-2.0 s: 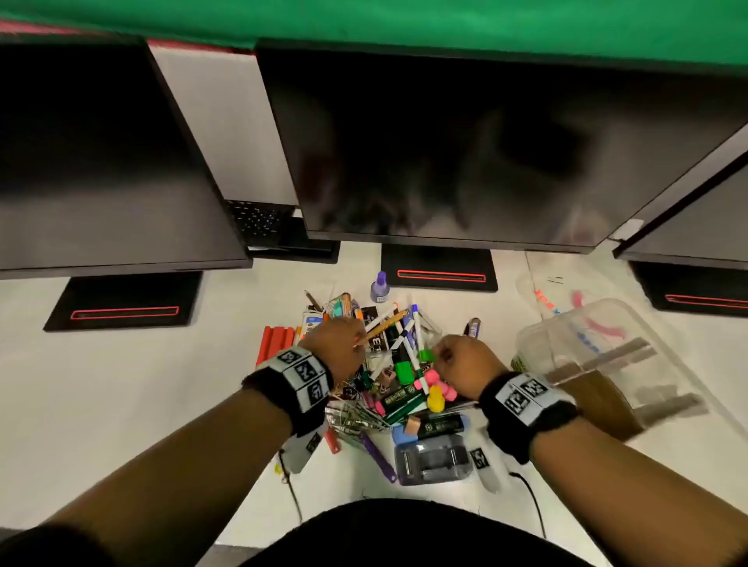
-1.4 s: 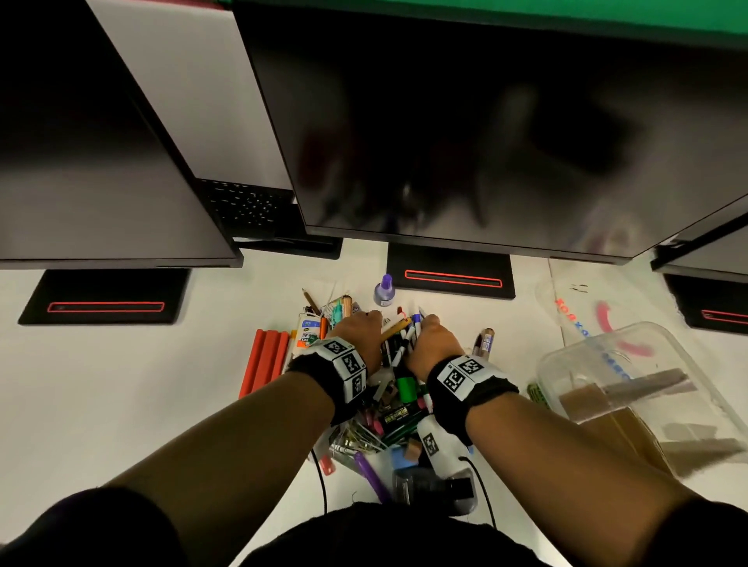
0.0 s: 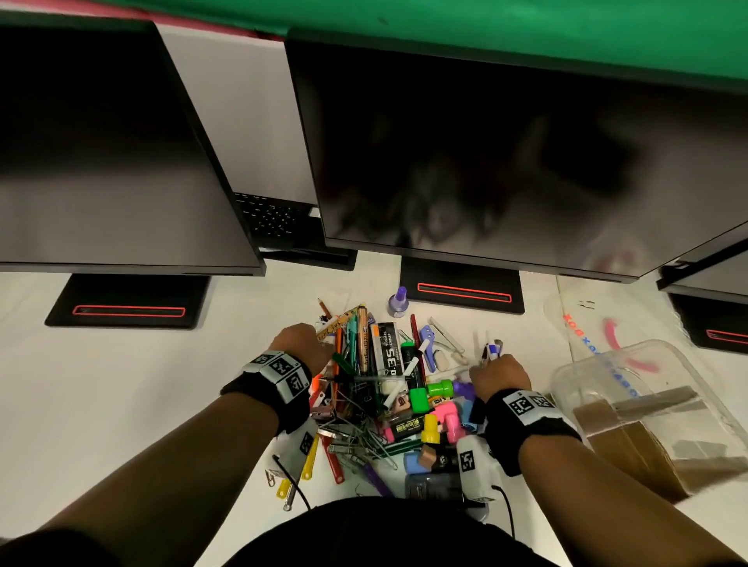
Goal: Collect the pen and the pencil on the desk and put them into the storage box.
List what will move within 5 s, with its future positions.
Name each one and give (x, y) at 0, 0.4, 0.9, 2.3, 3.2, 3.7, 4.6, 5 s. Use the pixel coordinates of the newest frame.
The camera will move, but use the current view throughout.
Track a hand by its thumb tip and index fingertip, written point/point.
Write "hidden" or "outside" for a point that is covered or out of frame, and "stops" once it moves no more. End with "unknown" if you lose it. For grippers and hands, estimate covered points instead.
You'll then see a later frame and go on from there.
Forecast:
bunch of black and bronze pens: hidden (409, 339) (412, 343) (423, 347) (400, 384) (496, 355) (509, 338) (661, 380)
bunch of orange pencils and pens: (332, 324) (347, 317) (361, 322) (360, 316) (365, 329) (369, 327) (386, 342) (369, 332)
left hand: (332, 342)/(313, 349) (340, 333)/(330, 338) (340, 337)/(335, 337) (354, 331)/(345, 330) (366, 357)/(353, 343) (357, 354)/(347, 353) (361, 357)/(355, 350) (348, 341)/(337, 343)
right hand: (477, 373)/(492, 370) (396, 352)/(423, 348) (409, 365)/(420, 351) (425, 363)/(431, 341) (405, 409)/(409, 388) (487, 381)/(490, 384) (486, 362)/(498, 349) (596, 363)/(589, 362)

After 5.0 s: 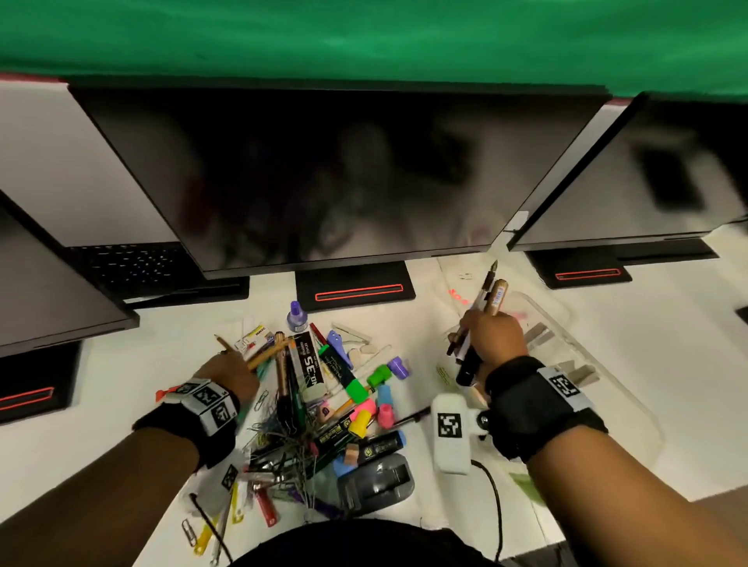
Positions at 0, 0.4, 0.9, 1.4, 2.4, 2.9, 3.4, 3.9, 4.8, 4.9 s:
clear plastic storage box: (561, 372) (561, 372) (509, 344) (524, 352) (503, 353) (494, 350) (490, 349) (482, 340) (513, 351) (518, 354)
bunch of black and bronze pens: (479, 321) (487, 340) (430, 339) (443, 346) stops
bunch of orange pencils and pens: (267, 353) (331, 321) (360, 316) (438, 313) (433, 342) stops
purple-capped pen bunched with markers: (409, 419) (409, 419) (409, 419) (409, 419) (409, 419) (409, 419) (427, 419) (417, 418) (409, 406) (389, 394)
left hand: (252, 368)/(242, 373) (318, 335)/(317, 335) (351, 333)/(344, 342) (436, 331)/(441, 330) (328, 326)/(339, 325) (411, 422)/(405, 415) (424, 414)/(422, 404) (392, 437)/(392, 425) (393, 423)/(387, 411) (375, 417)/(367, 415)
right hand: (464, 323)/(458, 324) (471, 331)/(477, 327) (417, 337)/(411, 348) (462, 333)/(454, 324) (488, 416)/(476, 407) (480, 411)/(472, 404) (476, 409)/(465, 397) (469, 404)/(460, 394) (464, 396)/(463, 363) (435, 379)/(437, 361)

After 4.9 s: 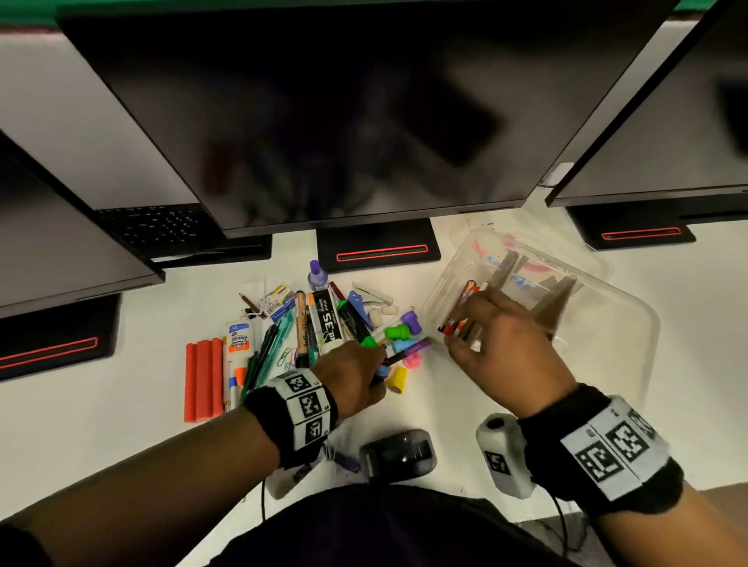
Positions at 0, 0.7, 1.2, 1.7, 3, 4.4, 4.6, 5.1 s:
purple-capped pen bunched with markers: (402, 354) (288, 301) (292, 299) (283, 309) (272, 327) (342, 304) (347, 300) (421, 286)
bunch of pink and green pens: hidden (346, 403) (346, 403) (346, 403) (355, 402) (476, 275) (445, 297) (450, 298)
left hand: (387, 376)/(379, 374) (298, 326)/(293, 322) (303, 329)/(292, 318) (297, 339)/(288, 328) (291, 363)/(281, 360) (361, 303)/(354, 313) (366, 298)/(359, 309) (446, 302)/(428, 294)
right hand: (447, 338)/(451, 320) (374, 341)/(367, 323) (359, 355)/(350, 336) (360, 347)/(349, 337) (382, 394)/(374, 389) (464, 276)/(463, 286) (439, 276)/(444, 277) (467, 350)/(467, 336)

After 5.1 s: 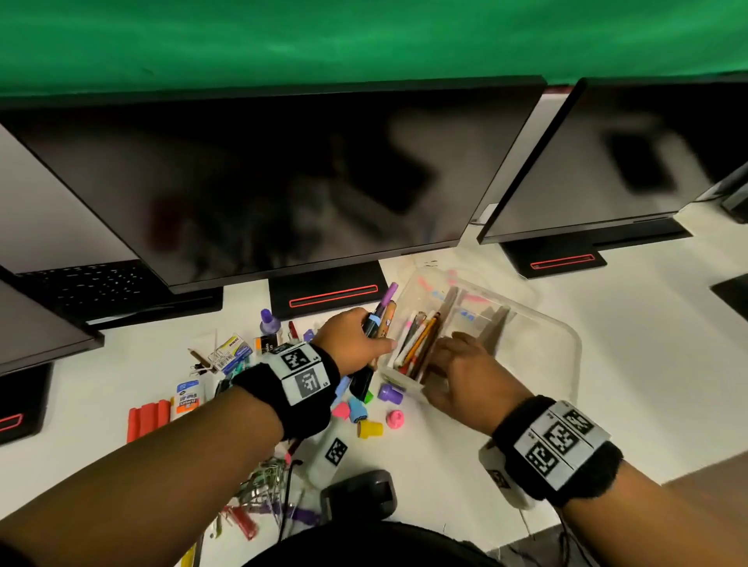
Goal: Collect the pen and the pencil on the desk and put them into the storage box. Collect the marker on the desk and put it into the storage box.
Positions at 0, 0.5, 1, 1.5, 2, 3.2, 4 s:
purple-capped pen bunched with markers: (375, 327) (432, 303) (422, 324) (415, 331) stops
green and black highlighter: (301, 385) (301, 385) (301, 385) (301, 385) (301, 385) (300, 374) (285, 327)
pink and black highlighter: (315, 435) (315, 435) (315, 435) (315, 435) (306, 444) (311, 371) (289, 332)
bunch of teal and black pens: hidden hidden hidden hidden (219, 408) (246, 384) (234, 383)
left hand: (398, 341)/(382, 335) (444, 324)/(421, 311) (442, 315)/(432, 285) (282, 346)/(292, 342) (199, 407)/(210, 397) (239, 411)/(227, 381) (231, 407)/(222, 390)
right hand: (420, 386)/(421, 372) (444, 455)/(443, 424) (447, 420)/(441, 393) (428, 388)/(424, 381) (324, 427)/(304, 430) (304, 387)/(318, 364) (284, 339)/(294, 329)

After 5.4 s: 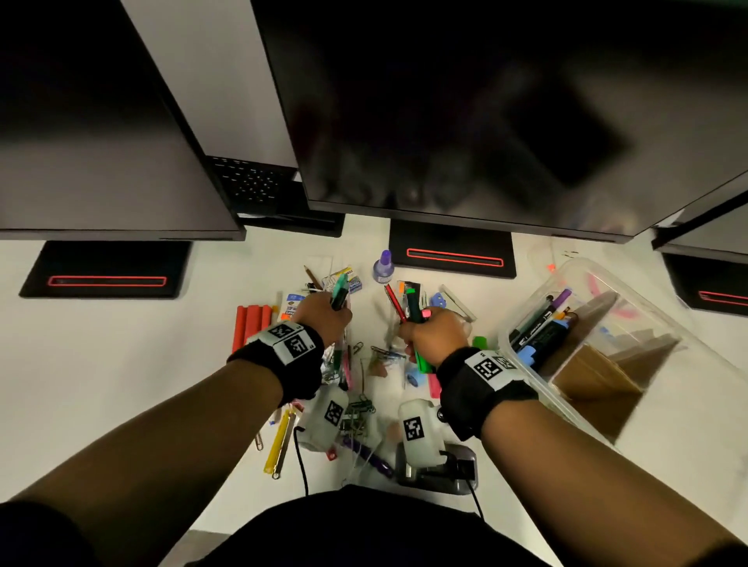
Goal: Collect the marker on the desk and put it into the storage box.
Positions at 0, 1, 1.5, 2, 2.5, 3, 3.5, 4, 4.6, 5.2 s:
clear plastic storage box: (619, 368) (619, 368) (619, 368) (619, 368) (619, 368) (619, 368) (619, 368) (619, 368) (619, 368) (631, 380)
green and black highlighter: (416, 321) (294, 263) (318, 298) (365, 314) (329, 319) (271, 309) (323, 318) (563, 313) (558, 314) (540, 313)
pink and black highlighter: (429, 333) hidden hidden (378, 316) (343, 322) (337, 314) (331, 306) (575, 332) (564, 340) (539, 329)
bunch of teal and black pens: (339, 295) (251, 314) (271, 314) (298, 342) (271, 335) (229, 331) (253, 305) (370, 286) (523, 277) (569, 289)
left hand: (346, 309)/(339, 322) (261, 321)/(251, 336) (277, 336)/(267, 328) (285, 361)/(281, 348) (274, 364)/(257, 342) (234, 354)/(226, 355) (261, 324)/(247, 330) (383, 300)/(377, 311) (533, 301)/(536, 301) (577, 316)/(561, 292)
right hand: (401, 332)/(405, 333) (306, 265)/(311, 262) (336, 297)/(335, 295) (373, 334)/(379, 316) (321, 343)/(333, 338) (285, 311)/(289, 305) (309, 329)/(322, 325) (530, 314)/(532, 312) (557, 287)/(566, 301) (589, 401)/(590, 380)

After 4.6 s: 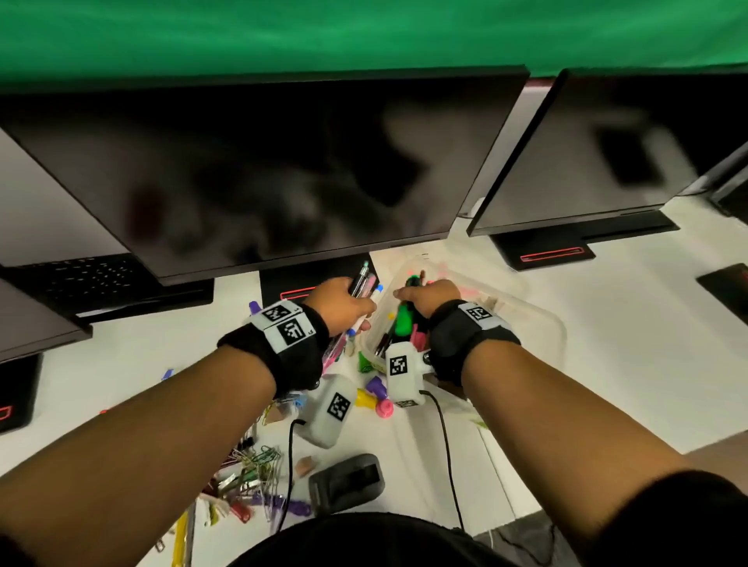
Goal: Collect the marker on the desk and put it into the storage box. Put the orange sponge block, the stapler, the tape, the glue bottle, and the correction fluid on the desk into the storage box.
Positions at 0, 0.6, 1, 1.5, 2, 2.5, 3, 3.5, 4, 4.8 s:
clear plastic storage box: (485, 327) (472, 344) (475, 350) (449, 332) (438, 337) (438, 337) (438, 337) (438, 337) (438, 337) (435, 331)
orange sponge block: (52, 441) (52, 441) (52, 441) (52, 441) (52, 441) (82, 461) (155, 395) (351, 338) (387, 343) (478, 293)
dark gray stapler: (346, 483) (346, 483) (346, 483) (346, 483) (340, 486) (335, 451) (331, 423) (484, 330) (468, 359) (464, 359)
white glue bottle with orange cap: hidden hidden hidden hidden (204, 389) (197, 368) stops
green and black highlighter: (407, 309) (395, 313) (386, 315) (376, 319) stops
pink and black highlighter: (420, 329) (399, 325) (385, 322) (369, 319) stops
bunch of teal and black pens: (360, 289) (410, 287) (417, 303) (386, 304) stops
left hand: (371, 306)/(369, 305) (417, 306)/(404, 290) (417, 316)/(407, 286) (287, 340)/(296, 329) (209, 398)/(217, 380) (123, 451)/(94, 431) (199, 406)/(171, 383) (369, 354)/(358, 325) (398, 360)/(385, 336) (391, 383)/(396, 350)
right hand: (392, 288)/(409, 297) (436, 371)/(437, 354) (439, 400)/(429, 397) (421, 386)/(411, 386) (335, 506)/(313, 461) (336, 469)/(318, 439) (332, 450)/(340, 424) (470, 315)/(487, 330) (458, 348)/(476, 353) (500, 302)/(496, 280)

